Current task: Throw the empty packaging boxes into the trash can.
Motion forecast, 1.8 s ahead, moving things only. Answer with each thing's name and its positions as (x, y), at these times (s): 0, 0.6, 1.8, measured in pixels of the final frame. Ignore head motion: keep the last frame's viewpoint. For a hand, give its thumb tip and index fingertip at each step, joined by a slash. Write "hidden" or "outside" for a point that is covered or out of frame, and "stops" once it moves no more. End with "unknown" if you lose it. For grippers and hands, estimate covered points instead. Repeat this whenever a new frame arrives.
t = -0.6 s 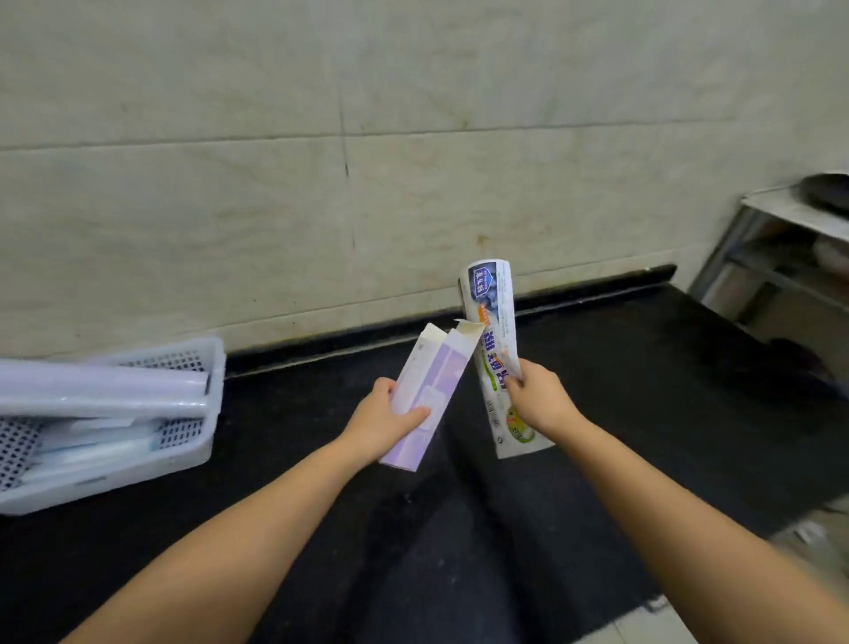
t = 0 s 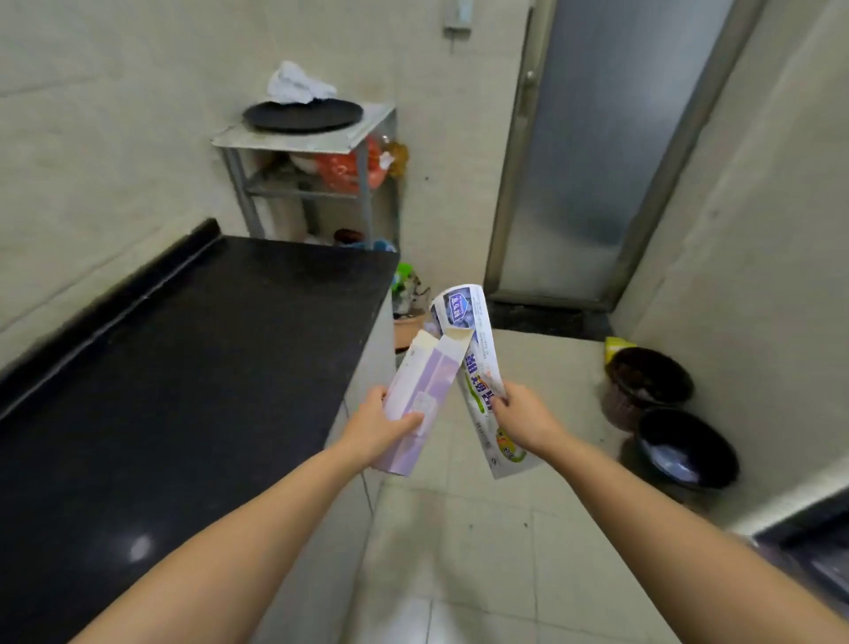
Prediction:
purple and white cardboard box: (421, 400) (691, 396) (667, 446)
white printed plastic wrap package: (480, 380) (781, 415) (693, 466)
left hand: (419, 416)/(394, 400) (699, 397)/(668, 386) (680, 446)/(661, 436)
right hand: (496, 395)/(484, 389) (800, 418)/(788, 399) (693, 464)/(704, 472)

